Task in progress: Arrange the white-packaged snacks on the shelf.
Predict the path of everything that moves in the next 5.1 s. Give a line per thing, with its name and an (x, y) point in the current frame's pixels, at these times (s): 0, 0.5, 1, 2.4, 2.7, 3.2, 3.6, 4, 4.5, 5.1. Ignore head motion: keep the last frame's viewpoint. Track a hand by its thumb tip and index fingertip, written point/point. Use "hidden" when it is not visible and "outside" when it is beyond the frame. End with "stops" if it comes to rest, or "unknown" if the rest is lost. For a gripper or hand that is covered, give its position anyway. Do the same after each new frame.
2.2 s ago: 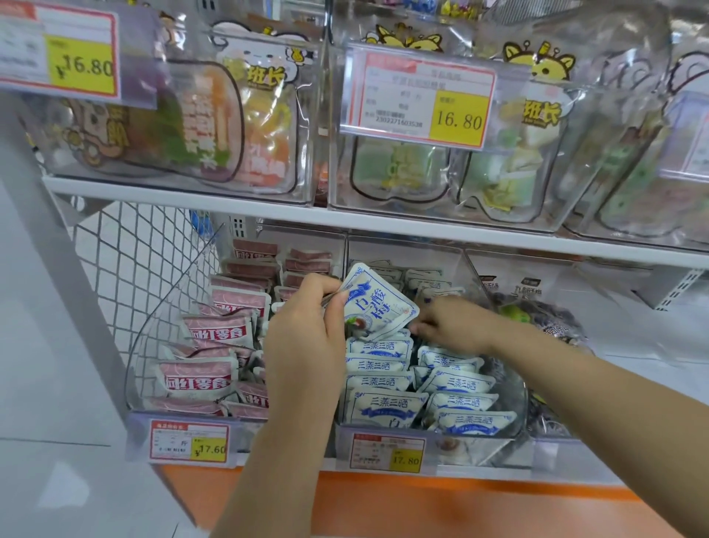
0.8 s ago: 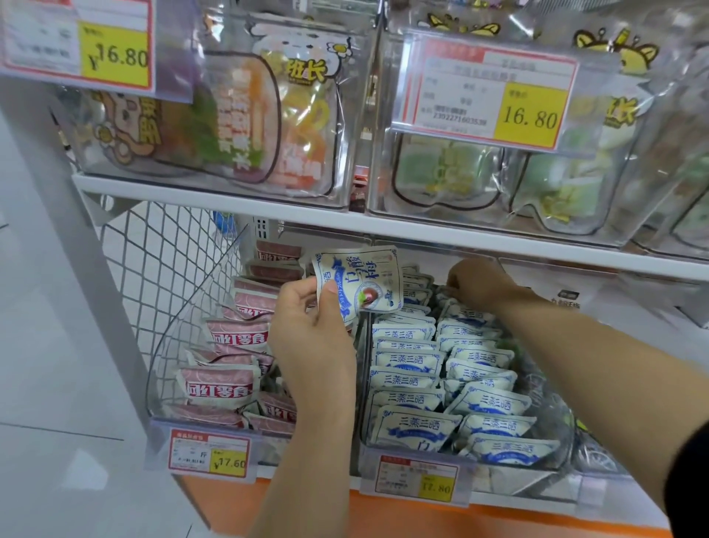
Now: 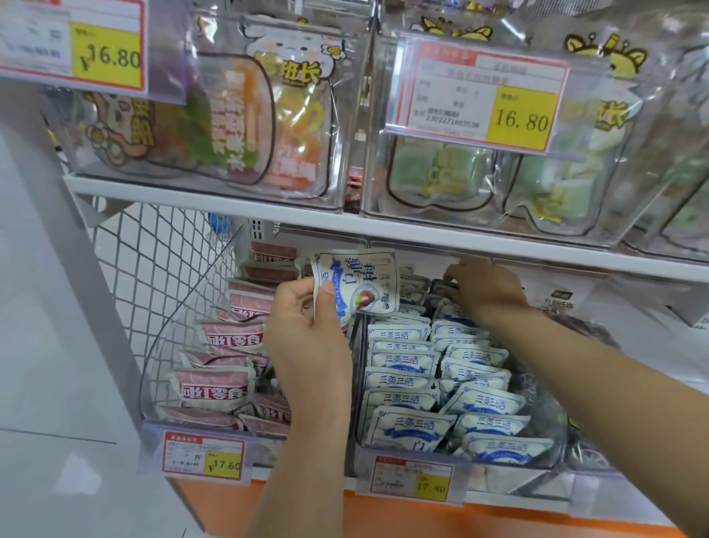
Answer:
white and blue snack packet: (357, 284) (348, 281) (320, 273) (322, 272) (353, 274) (579, 371) (629, 387) (572, 422) (529, 439) (486, 448)
left hand: (324, 278)/(324, 280) (317, 278)/(316, 279) (292, 278)/(293, 276) (293, 277)/(294, 274) (321, 276)/(321, 277) (544, 342)/(558, 347) (511, 437)/(503, 413) (484, 416)/(474, 401) (455, 405)/(464, 411) (477, 407)/(476, 412)
right hand: (446, 280)/(445, 273) (437, 286)/(434, 257) (397, 274)/(382, 273) (383, 309)/(385, 295) (456, 297)/(429, 272) (527, 377)/(550, 352) (597, 378)/(646, 339) (543, 424)/(585, 398) (518, 438)/(507, 395) (516, 482)/(532, 476)

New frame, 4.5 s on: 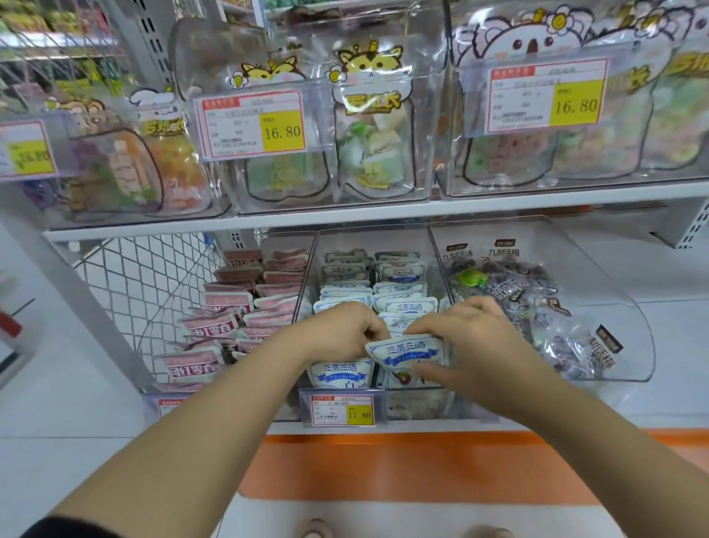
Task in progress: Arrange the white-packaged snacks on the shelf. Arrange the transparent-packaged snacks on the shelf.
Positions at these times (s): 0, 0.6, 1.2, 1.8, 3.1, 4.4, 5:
white and blue snack packet: (408, 361) (397, 378) (403, 382) (411, 378) stops
clear plum packet with green fruit print: (576, 347) (576, 347) (576, 347) (576, 347) hidden (578, 331) (639, 302)
left hand: (378, 351)/(387, 354) (394, 349)/(395, 353) (395, 363)/(397, 367) (421, 352)/(409, 312) (411, 356)/(406, 326) (547, 322)/(534, 282) (580, 297)/(540, 246)
right hand: (400, 361)/(398, 332) (435, 404)/(427, 392) (438, 372)/(432, 387) (398, 299)/(386, 294) (411, 318)/(424, 331) (535, 363)/(538, 304) (642, 316)/(666, 273)

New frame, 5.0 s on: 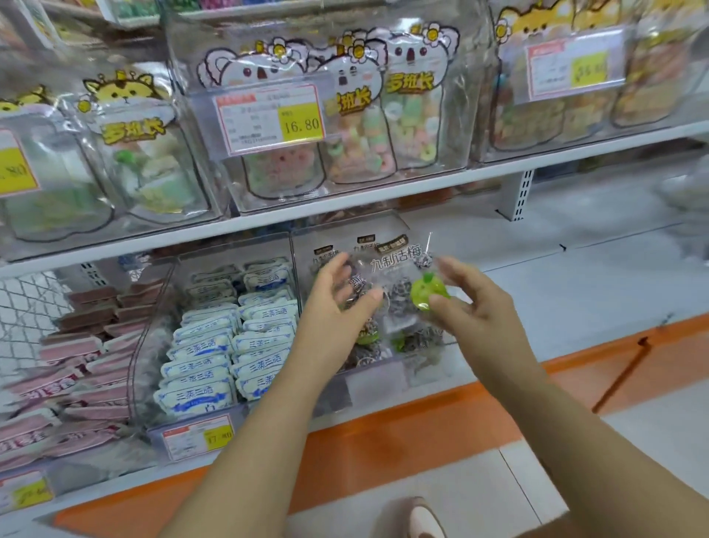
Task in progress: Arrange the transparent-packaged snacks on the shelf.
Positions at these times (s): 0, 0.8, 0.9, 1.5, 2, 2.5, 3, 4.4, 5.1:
clear plum packet with green fruit print: (397, 283) (263, 291) (256, 288) (237, 290) (252, 286) (304, 292) (327, 299) (277, 290) (286, 280)
clear plum packet with green fruit print: hidden (415, 333) (415, 333) (413, 331) (417, 271) (443, 285) (370, 295) (329, 291) (337, 293)
clear plum packet with green fruit print: hidden hidden hidden (421, 334) (426, 283) (462, 280) (411, 292) (379, 291) (444, 274)
left hand: (381, 284)/(351, 244) (311, 291)/(282, 271) (307, 288)/(276, 268) (297, 288)/(269, 269) (298, 283)/(275, 267) (333, 295)/(326, 274) (382, 302)/(343, 275) (342, 289)/(319, 273) (331, 283)/(295, 260)
right hand: (425, 291)/(431, 253) (416, 331)/(410, 292) (416, 329)/(414, 298) (402, 325)/(407, 296) (440, 267)/(434, 234) (469, 275)/(499, 254) (401, 308)/(408, 291) (392, 281)/(393, 316) (478, 268)/(495, 253)

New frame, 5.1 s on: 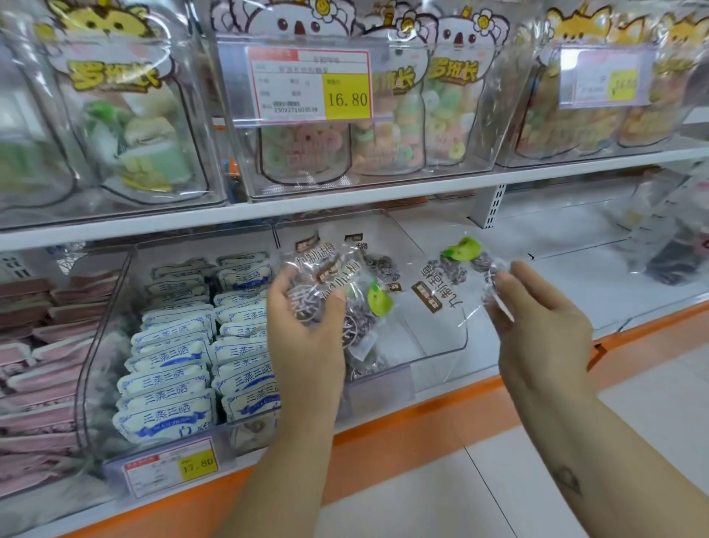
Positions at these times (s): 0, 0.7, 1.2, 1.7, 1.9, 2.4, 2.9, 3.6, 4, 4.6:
clear plum packet with green fruit print: (316, 283) (331, 285) (386, 286) (407, 275) (418, 314) (435, 333) (432, 340) stops
clear plum packet with green fruit print: (352, 297) (363, 301) (406, 278) (403, 279) (416, 317) (431, 331) stops
clear plum packet with green fruit print: (456, 280) (409, 298) (433, 285) (405, 287) (416, 322) (430, 331) (427, 335) (429, 333) (422, 329) (422, 329)
left hand: (342, 285)/(301, 258) (350, 278)/(327, 268) (402, 278)/(371, 252) (421, 283)/(384, 245) (439, 322)/(408, 283) (440, 342)/(422, 303) (394, 338)/(413, 315) (379, 317)/(400, 311) (363, 305)/(369, 303) (350, 320)/(354, 317)
right hand: (497, 275)/(508, 261) (399, 316)/(433, 296) (418, 311)/(420, 309) (445, 281)/(458, 235) (460, 285)/(466, 252) (450, 325)/(430, 288) (449, 317)/(425, 296) (445, 318)/(422, 301) (436, 318)/(407, 303) (429, 320)/(405, 312)

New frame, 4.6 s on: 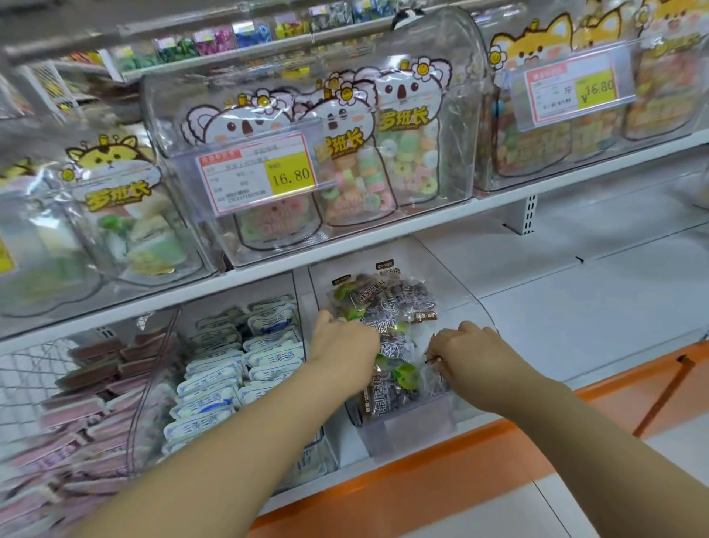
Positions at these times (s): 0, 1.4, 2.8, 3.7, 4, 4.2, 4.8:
clear plum packet with green fruit print: hidden (385, 314) (381, 319) (364, 300) (369, 303) (382, 310) (491, 280)
clear plum packet with green fruit print: hidden (417, 305) (414, 314) (451, 293) (427, 294) (402, 290) (491, 274)
left hand: (365, 356)/(370, 353) (432, 340)/(469, 334) (375, 325)/(376, 294) (344, 299)/(345, 288) (358, 318)/(354, 297) (363, 296)/(368, 286) (363, 302)/(363, 274)
right hand: (445, 351)/(421, 343) (487, 329)/(464, 328) (425, 336)/(410, 284) (475, 286)/(472, 295) (441, 284)/(437, 298) (404, 289)/(412, 304) (477, 284)/(490, 257)

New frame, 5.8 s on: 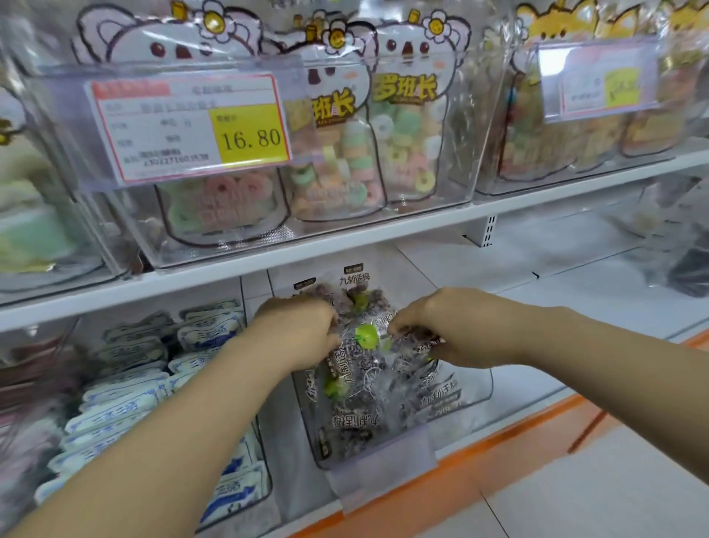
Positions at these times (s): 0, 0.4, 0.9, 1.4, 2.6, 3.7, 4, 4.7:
clear plum packet with green fruit print: (382, 344) (389, 343) (384, 333) (387, 327) (400, 338) stops
clear plum packet with green fruit print: (393, 341) (400, 340) (395, 325) (392, 316) (400, 325) (361, 314) stops
clear plum packet with green fruit print: hidden hidden hidden hidden (349, 304) (320, 369) (326, 336) (244, 322)
left hand: (344, 335)/(332, 325) (324, 320)/(322, 320) (401, 298)/(410, 295) (399, 297)/(407, 287) (361, 308)/(366, 267) (292, 348)/(316, 332) (295, 322)/(313, 307) (237, 313)/(234, 312)
right hand: (425, 343)/(385, 331) (432, 343)/(384, 330) (414, 337)/(383, 314) (409, 326)/(397, 321) (414, 317)/(397, 316) (325, 394)/(336, 377) (348, 313)/(357, 310) (334, 435)/(327, 414)

